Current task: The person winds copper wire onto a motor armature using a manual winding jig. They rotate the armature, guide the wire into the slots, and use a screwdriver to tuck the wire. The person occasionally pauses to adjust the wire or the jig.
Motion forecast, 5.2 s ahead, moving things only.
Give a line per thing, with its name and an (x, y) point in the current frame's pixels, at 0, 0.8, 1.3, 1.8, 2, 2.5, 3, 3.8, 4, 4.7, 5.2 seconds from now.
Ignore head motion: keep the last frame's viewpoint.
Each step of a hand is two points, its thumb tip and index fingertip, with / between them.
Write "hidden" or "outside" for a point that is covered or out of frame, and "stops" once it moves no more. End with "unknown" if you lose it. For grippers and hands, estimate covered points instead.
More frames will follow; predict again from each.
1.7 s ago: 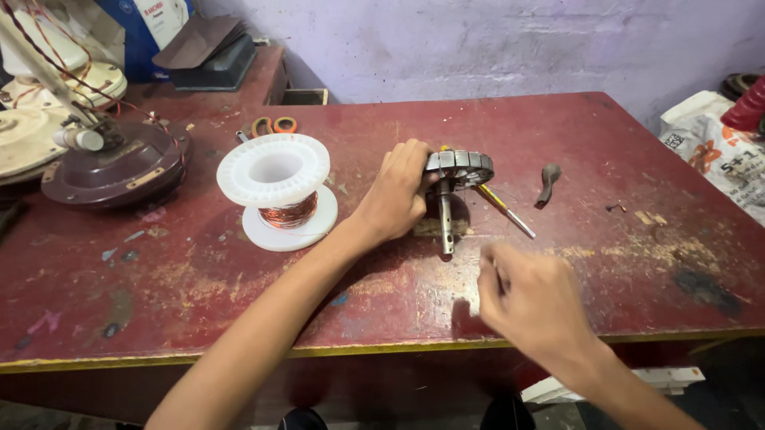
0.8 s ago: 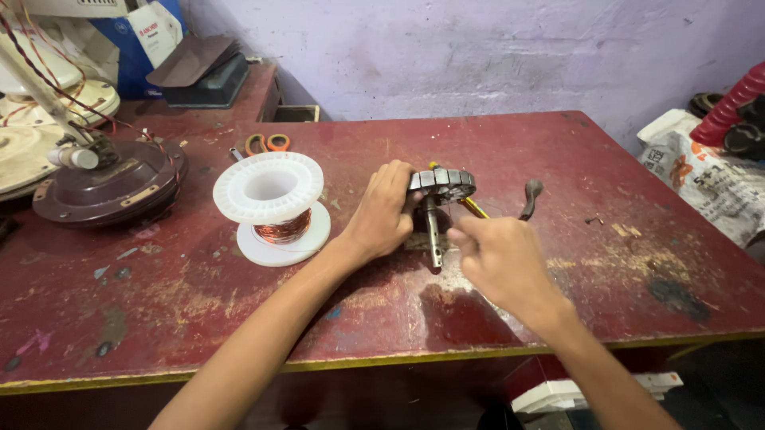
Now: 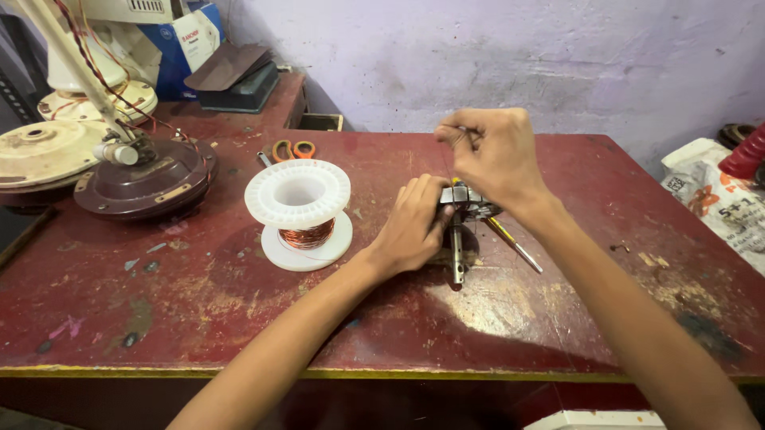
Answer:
thin copper wire strand: (449, 149) (490, 329) (463, 217) (465, 217) (466, 217) (467, 216) (477, 231) (483, 232) (484, 232) (484, 185) (457, 171)
left hand: (448, 209)/(449, 185) (445, 211)/(450, 189) (443, 210)/(449, 190) (443, 211)/(451, 189) (444, 212)/(451, 188) (444, 211)/(450, 188) (447, 212)/(450, 189) (446, 213)/(450, 191) (457, 216)/(449, 194) stops
right hand: (445, 128)/(443, 130) (511, 321)/(496, 337) (466, 214)/(463, 216) (461, 364)/(470, 373) (491, 350)/(494, 353) (477, 211)/(470, 216) (483, 234)/(479, 241) (598, 322)/(581, 325) (492, 234)/(499, 231) (490, 178)/(482, 195) (470, 165)/(458, 166)

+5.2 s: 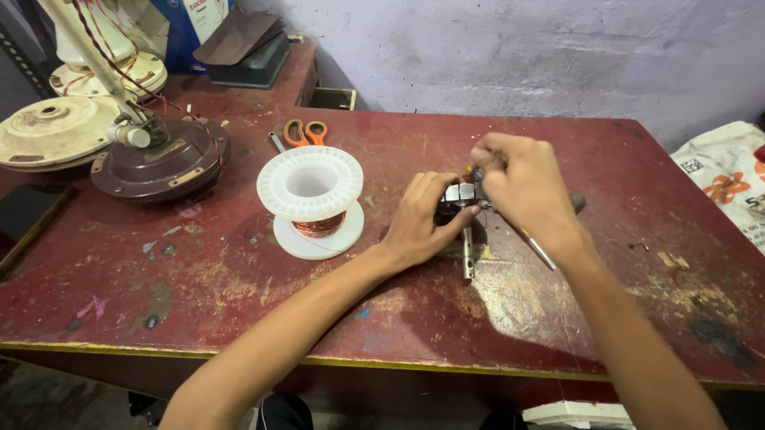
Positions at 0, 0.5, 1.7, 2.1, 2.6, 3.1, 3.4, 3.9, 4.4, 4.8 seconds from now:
slotted metal motor armature with shaft: (466, 196) (480, 194) (474, 193) (465, 195) (481, 196) (476, 193) (480, 194) (478, 193) (484, 194) (484, 195)
thin copper wire strand: (476, 164) (493, 154) (473, 161) (475, 184) (521, 167) hidden hidden hidden hidden hidden
left hand: (476, 212)/(460, 179) (460, 203)/(458, 180) (483, 204)/(467, 172) (472, 212)/(468, 177) (463, 212)/(460, 180) stops
right hand: (489, 157)/(477, 158) (499, 146)/(534, 166) (478, 157)/(474, 159) (476, 181)/(470, 194) (539, 145)/(522, 170) (507, 178)/(515, 179) (502, 199)/(519, 194) (511, 218)/(508, 211) (638, 236)/(634, 256) (523, 190)/(514, 162)

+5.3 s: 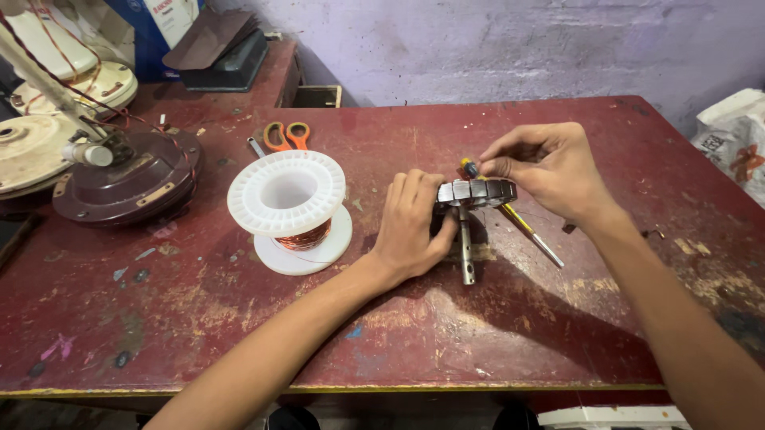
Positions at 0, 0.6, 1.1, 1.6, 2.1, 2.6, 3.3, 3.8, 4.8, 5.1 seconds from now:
slotted metal motor armature with shaft: (473, 195) (470, 195) (462, 202) (467, 197) (464, 198) (467, 196) (468, 197) (459, 202) (474, 198) (473, 198)
thin copper wire strand: (480, 170) (424, 151) (437, 179) (484, 165) (486, 187) (491, 185) (457, 161) (450, 181) (572, 77) (533, 104)
right hand: (490, 165)/(486, 155) (426, 146)/(428, 142) (438, 181)/(441, 175) (488, 165)/(481, 166) (485, 196)/(502, 180) (499, 190)/(512, 197) (470, 159)/(456, 156) (461, 174)/(450, 178) (561, 86)/(538, 118) (544, 90)/(522, 117)

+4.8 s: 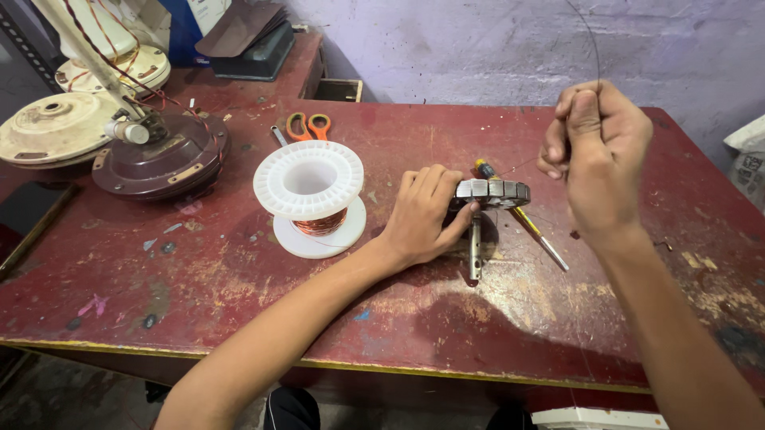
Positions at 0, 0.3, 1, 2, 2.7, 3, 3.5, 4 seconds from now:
slotted metal motor armature with shaft: (489, 195) (489, 195) (472, 194) (471, 195) (496, 199) stops
thin copper wire strand: (595, 81) (554, 105) (470, 177) (469, 228) (549, 312) (589, 323) (547, 270) (501, 213)
left hand: (475, 208)/(462, 177) (474, 208)/(463, 177) (456, 166)/(457, 165) (467, 221)/(470, 178) (482, 221)/(504, 191) (486, 221)/(508, 190) (479, 219)/(501, 186) (480, 216)/(503, 186)
right hand: (583, 89)/(558, 120) (566, 93)/(543, 118) (485, 186)/(492, 165) (482, 235)/(478, 235) (570, 318)/(560, 307) (645, 359)/(627, 352) (734, 327)/(738, 324) (504, 215)/(517, 211)

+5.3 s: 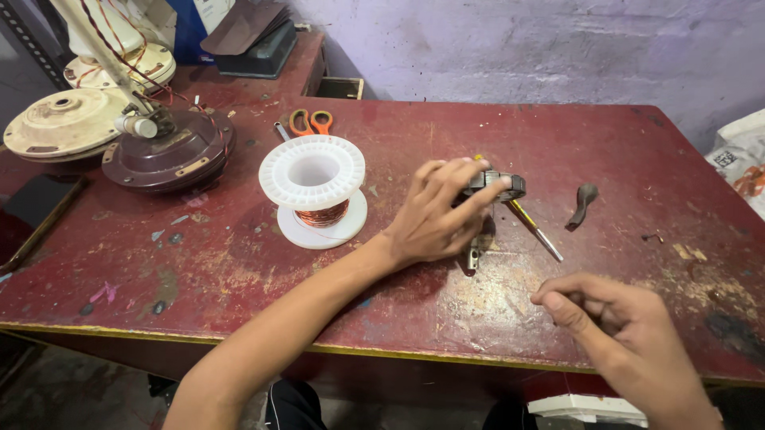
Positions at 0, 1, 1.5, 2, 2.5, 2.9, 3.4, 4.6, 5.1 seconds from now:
slotted metal motor armature with shaft: (488, 188) (462, 188) (462, 188) (462, 188) (477, 187) stops
thin copper wire strand: (534, 296) (535, 237) (538, 250) (573, 255) (526, 252) (484, 248) (517, 190) (510, 134) (505, 180)
left hand: (483, 212)/(503, 180) (501, 226)/(478, 238) (501, 242)/(472, 249) (499, 239)/(513, 209) (470, 196)/(466, 175) (475, 196)/(471, 173) (467, 203)/(465, 174) (479, 199)/(475, 164) (472, 196)/(470, 167)
right hand: (562, 304)/(548, 298) (553, 240)/(563, 238) (588, 240)/(581, 250) (611, 248)/(602, 257) (656, 257)/(677, 257) (483, 252)/(489, 239) (541, 185)/(518, 196) (544, 138)/(517, 131) (527, 204)/(506, 180)

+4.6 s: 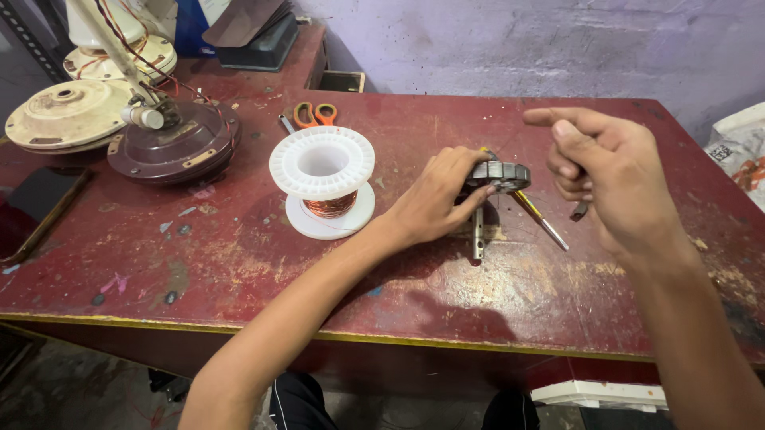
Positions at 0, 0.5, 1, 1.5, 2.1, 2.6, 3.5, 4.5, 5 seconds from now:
thin copper wire strand: (526, 124) (521, 170) (517, 234) (510, 223) (602, 250) (578, 233) (540, 252) (519, 253) (509, 208)
left hand: (492, 191)/(488, 156) (484, 188)/(483, 159) (487, 185)/(484, 154) (489, 187)/(477, 157) (489, 183)/(483, 156) (517, 186)/(498, 158) (514, 194)/(516, 151) (521, 172)/(518, 158) (503, 139)/(505, 143)
right hand: (561, 128)/(532, 122) (544, 193)/(522, 170) (539, 261)/(525, 236) (529, 237)/(510, 226) (647, 273)/(605, 274) (608, 269)/(590, 248) (568, 261)/(548, 259) (533, 273)/(524, 260) (511, 288)/(515, 256)

